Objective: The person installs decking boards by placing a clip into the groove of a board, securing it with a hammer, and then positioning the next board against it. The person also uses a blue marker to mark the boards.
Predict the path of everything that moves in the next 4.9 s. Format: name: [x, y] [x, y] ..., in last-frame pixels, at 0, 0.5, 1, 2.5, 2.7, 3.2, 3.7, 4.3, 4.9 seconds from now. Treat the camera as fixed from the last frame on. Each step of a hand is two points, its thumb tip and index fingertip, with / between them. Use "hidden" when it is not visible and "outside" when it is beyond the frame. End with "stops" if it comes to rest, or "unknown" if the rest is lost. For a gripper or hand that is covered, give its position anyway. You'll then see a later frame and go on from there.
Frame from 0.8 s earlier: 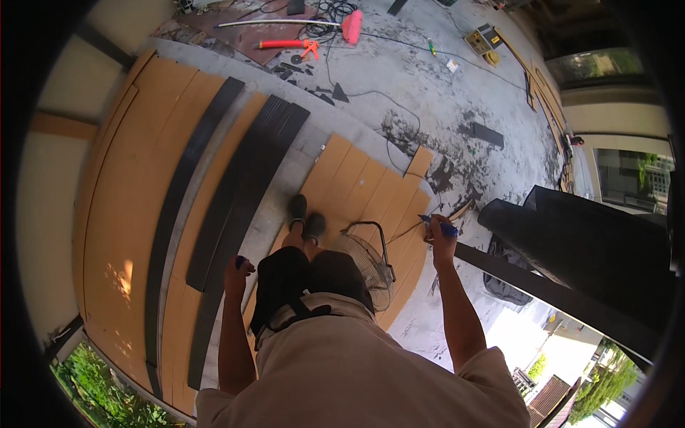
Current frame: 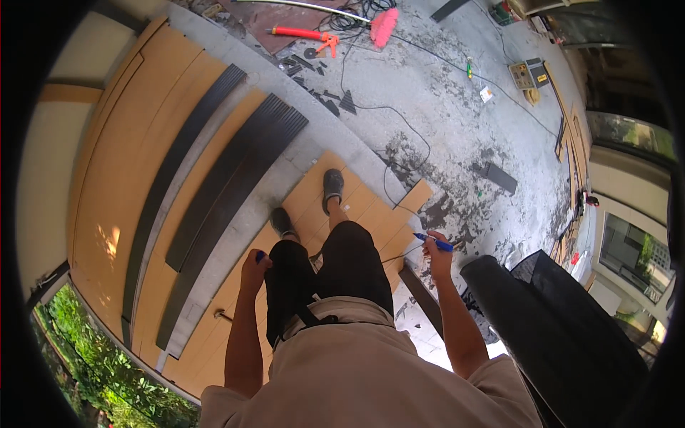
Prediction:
blue marker: [435, 242] [388, 184] [324, 159] [316, 169] [314, 172] [323, 164] [329, 170] [345, 164] [347, 151]
blue marker cap: [260, 256] [306, 248] [357, 207] hidden hidden [330, 198] [330, 188] [340, 176] [353, 156]
left hand: [268, 257]/[265, 257] [307, 246]/[305, 247] [356, 207]/[353, 211] [363, 208]/[365, 209] [360, 209]/[360, 210] [330, 193]/[330, 198] [329, 187]/[328, 186] [337, 192]/[326, 188] [332, 205]/[329, 204]
right hand: [429, 239]/[429, 233] [377, 186]/[377, 182] [316, 164]/[317, 162] [311, 172]/[312, 169] [309, 173]/[311, 170] [319, 166]/[322, 167] [326, 177]/[327, 176] [338, 171]/[344, 171] [361, 180]/[365, 180]

